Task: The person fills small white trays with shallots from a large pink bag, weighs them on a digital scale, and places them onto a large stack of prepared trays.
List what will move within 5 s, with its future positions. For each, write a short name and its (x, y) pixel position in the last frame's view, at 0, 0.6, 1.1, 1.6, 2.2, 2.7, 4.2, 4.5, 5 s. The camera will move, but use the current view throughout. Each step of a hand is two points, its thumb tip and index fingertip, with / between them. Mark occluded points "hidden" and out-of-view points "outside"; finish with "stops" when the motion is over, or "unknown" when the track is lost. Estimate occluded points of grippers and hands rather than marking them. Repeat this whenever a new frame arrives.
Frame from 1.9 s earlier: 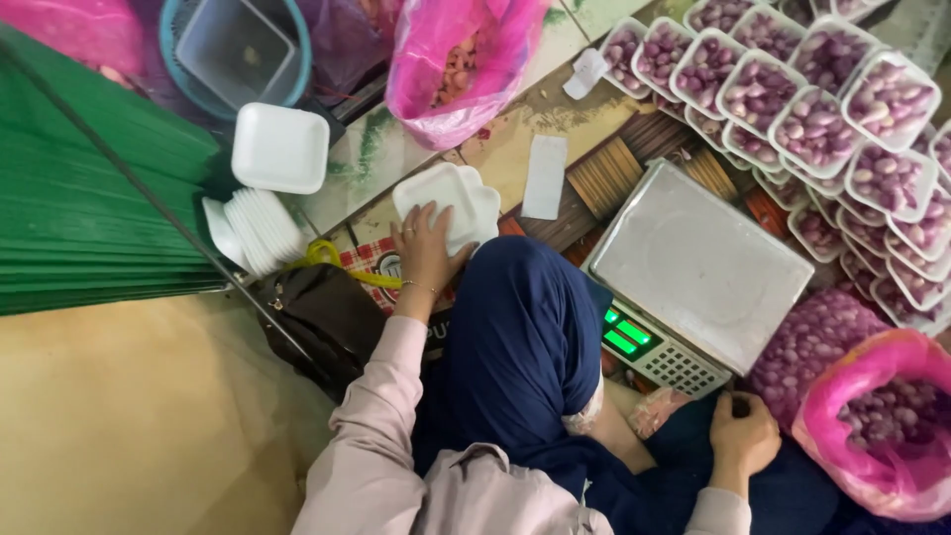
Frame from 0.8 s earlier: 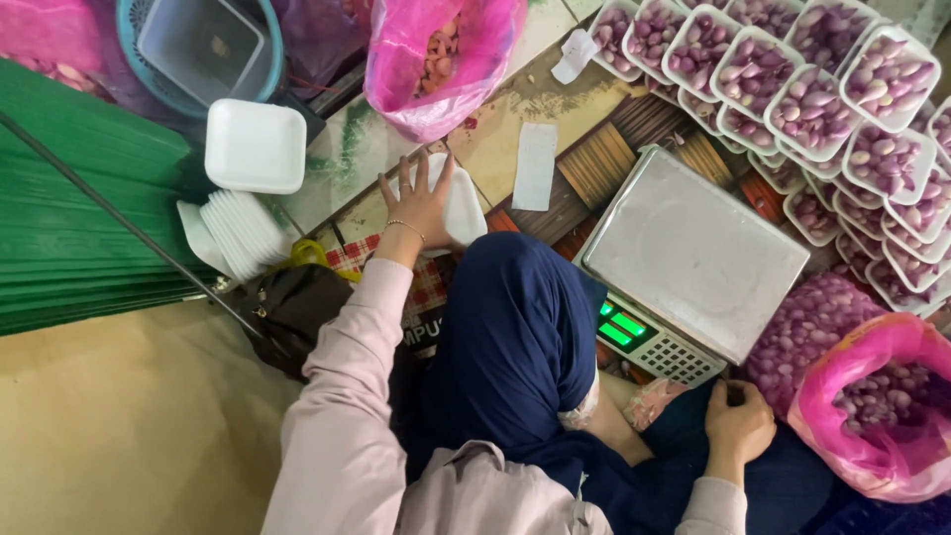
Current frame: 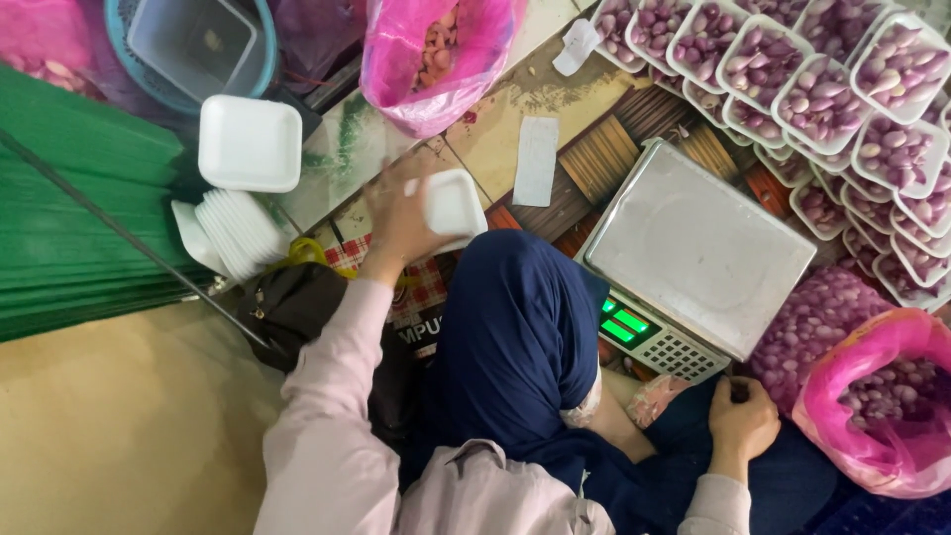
stack of white foam trays: (447, 207) (492, 135) (502, 127) (478, 134) stops
pink plastic bag of shallots: (883, 401) (883, 401) (883, 401) (883, 401) (870, 376) (944, 413) (917, 398) stops
handful of shallots: hidden hidden hidden hidden hidden hidden (722, 265) (689, 243) (707, 257)
left hand: (472, 235)/(428, 150) (489, 145)/(422, 142) (513, 164)/(467, 99) (683, 291)/(699, 217) (783, 349)/(762, 329) (877, 401)/(865, 382) (674, 303)/(733, 211) (674, 286)/(731, 195) (682, 291)/(731, 211)
right hand: (726, 379)/(731, 381) (725, 376)/(731, 379) (721, 384)/(735, 384) (856, 390)/(891, 383) (817, 358)/(861, 332) (822, 375)/(876, 339) (709, 255)/(723, 244) (686, 241)/(703, 225) (734, 252)/(735, 227)

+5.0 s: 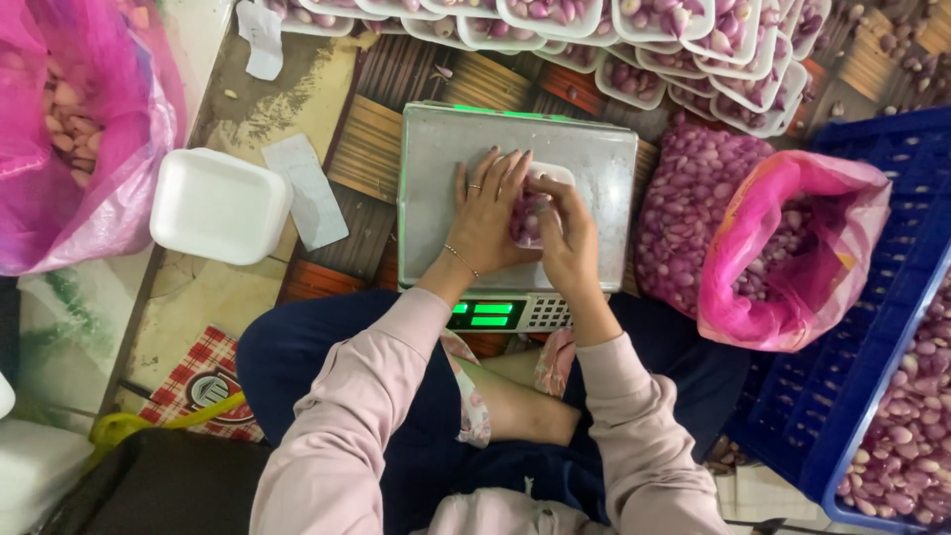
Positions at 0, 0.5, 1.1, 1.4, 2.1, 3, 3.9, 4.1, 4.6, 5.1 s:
white foam tray: (535, 205) (541, 218) (541, 218) (541, 218) (541, 218) (541, 218) outside outside outside outside
handful of shallots: (533, 214) (539, 218) (539, 218) (539, 218) (539, 218) (539, 218) outside outside outside outside
left hand: (534, 253)/(530, 155) (491, 231)/(443, 139) (291, 182)/(276, 171) (309, 178)/(297, 168) (313, 178)/(311, 167) (332, 171)/(320, 164) (338, 163)/(338, 154) (348, 161)/(342, 146) (269, 205)/(126, 164) (266, 243)/(136, 179)
right hand: (546, 208)/(534, 181) (734, 257)/(745, 250) (618, 233)/(624, 222) (613, 214)/(616, 191) (720, 270)/(724, 255) (575, 208)/(602, 189) outside outside (729, 84)/(808, 32) (658, 255)/(705, 196)

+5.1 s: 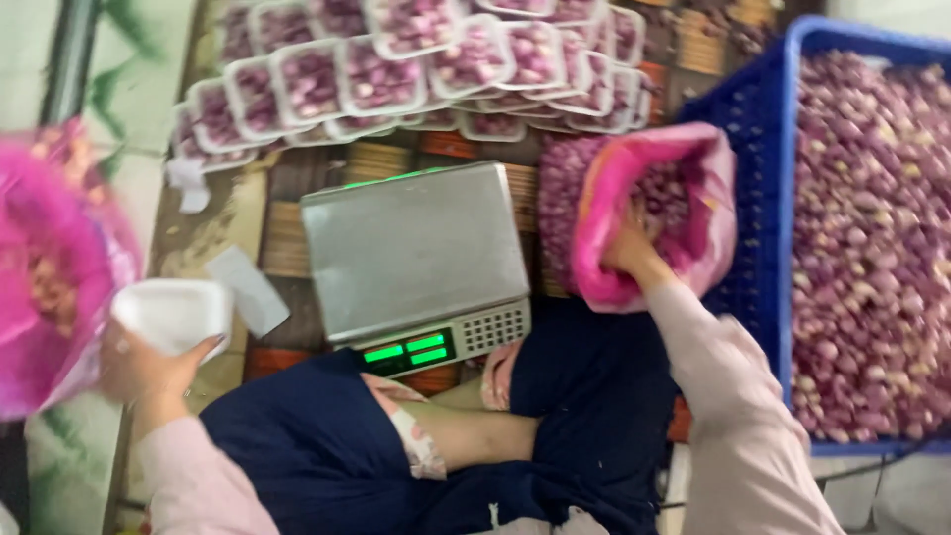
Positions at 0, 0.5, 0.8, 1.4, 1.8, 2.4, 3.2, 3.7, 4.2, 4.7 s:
white foam tray: (168, 314) (388, 251) (446, 239) (445, 238) (447, 241) (450, 244) (443, 242) (438, 243) stops
handful of shallots: hidden hidden hidden (702, 221) (561, 211) (454, 245) (444, 243) stops
left hand: (221, 338)/(107, 313) (416, 288)/(350, 235) (465, 267)/(401, 220) (400, 272)/(357, 216) (456, 291)/(450, 197) (465, 282)/(442, 202) (447, 274)/(412, 186) (196, 297)/(148, 283) (240, 282)/(230, 271) (237, 278)/(223, 271)
right hand: (590, 257)/(610, 195) (595, 260)/(601, 217) (600, 256)/(604, 220) (700, 199)/(715, 183) (556, 188)/(563, 171) (451, 220)/(458, 237) (504, 197)/(504, 216) (492, 194)/(496, 200) (629, 164)/(624, 190) (402, 276)/(450, 210)

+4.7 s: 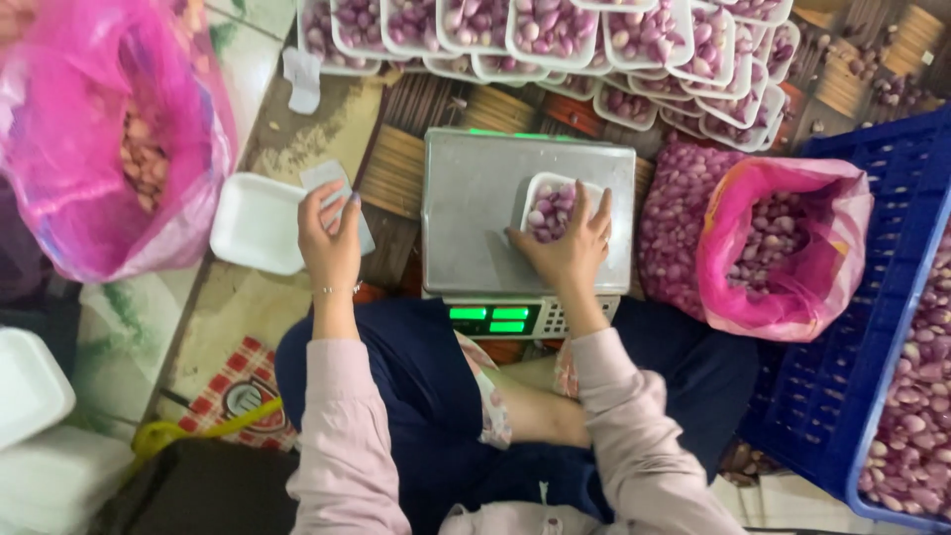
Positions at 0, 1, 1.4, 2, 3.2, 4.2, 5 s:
white foam tray: (562, 213) (577, 3) (742, 47) outside outside stops
white foam tray: hidden hidden hidden (277, 216) (457, 203) (565, 207) (580, 213)
handful of shallots: (553, 213) (581, 14) (742, 56) outside outside stops
left hand: (356, 196)/(340, 185) (368, 187)/(358, 172) (310, 179)/(293, 165) (337, 229)/(233, 186) (500, 238)/(465, 159) (429, 257)/(396, 205) (572, 269)/(576, 173)
right hand: (510, 237)/(581, 183) (543, 53)/outside (701, 82)/(779, 17) outside (695, 273)/(725, 219) (676, 269)/(679, 239) (749, 219)/(790, 202)

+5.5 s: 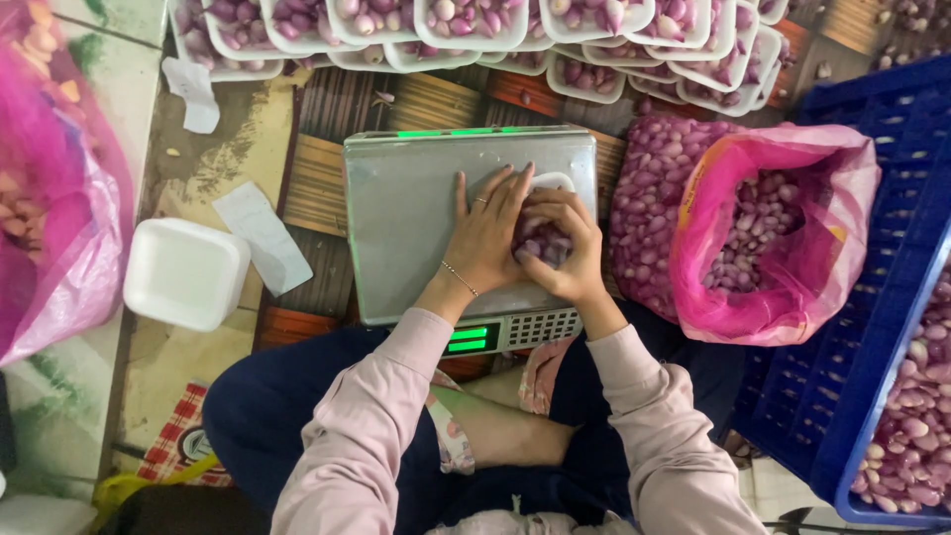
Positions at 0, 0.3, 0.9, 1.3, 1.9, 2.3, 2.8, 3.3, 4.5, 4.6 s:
white foam tray: (544, 218) (544, 223) (531, 222) (531, 222) (531, 222) (531, 222) (531, 222) (526, 219) outside outside
handful of shallots: (544, 242) (546, 230) (529, 225) (529, 225) (529, 225) (529, 225) (529, 225) (522, 221) outside outside
left hand: (538, 262)/(532, 167) (545, 274)/(542, 182) (222, 285)/(159, 264) (264, 264)/(241, 251) (275, 252)/(257, 240) (275, 250)/(257, 236) (281, 251)/(266, 234) (286, 254)/(271, 237) (295, 245)/(289, 226) (295, 245)/(290, 226)
right hand: (510, 248)/(523, 210) (603, 214)/(572, 200) (939, 286)/(886, 263) (717, 231)/(716, 225) (712, 260)/(717, 241) (630, 253)/(639, 223) (548, 250)/(557, 218) (484, 258)/(563, 181) outside outside

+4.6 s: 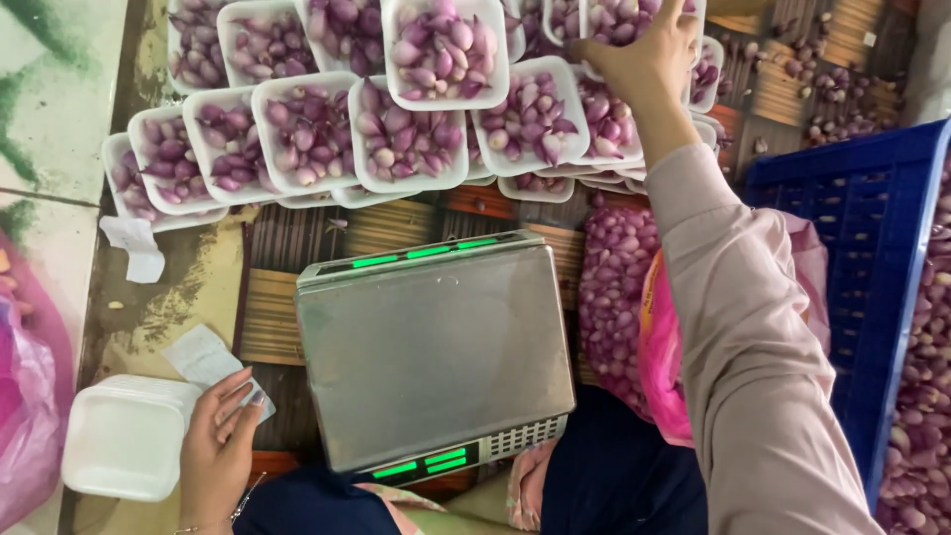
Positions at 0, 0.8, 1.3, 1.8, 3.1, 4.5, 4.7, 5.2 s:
white foam tray: (636, 21) (647, 71) (647, 71) hidden hidden hidden hidden hidden
white foam tray: hidden (148, 426) (134, 446) (314, 392) (496, 345) (494, 350) (490, 359) (490, 359)
handful of shallots: (627, 18) (646, 70) (646, 70) hidden hidden hidden hidden hidden
handful of shallots: hidden hidden hidden hidden (694, 369) (495, 356) stops
left hand: (255, 400)/(249, 375) (206, 448)/(95, 435) (187, 449)/(44, 470) (372, 416)/(275, 367) (506, 403)/(479, 307) (514, 404)/(494, 309) (464, 440)/(393, 315) (162, 454)/(108, 458)
right hand: (579, 46)/outside (765, 239)/(752, 228) (634, 294)/(644, 249) (610, 324)/(608, 299) (681, 363)/(720, 355) (591, 347)/(561, 351) (647, 343)/(642, 344) (537, 375)/(540, 363)

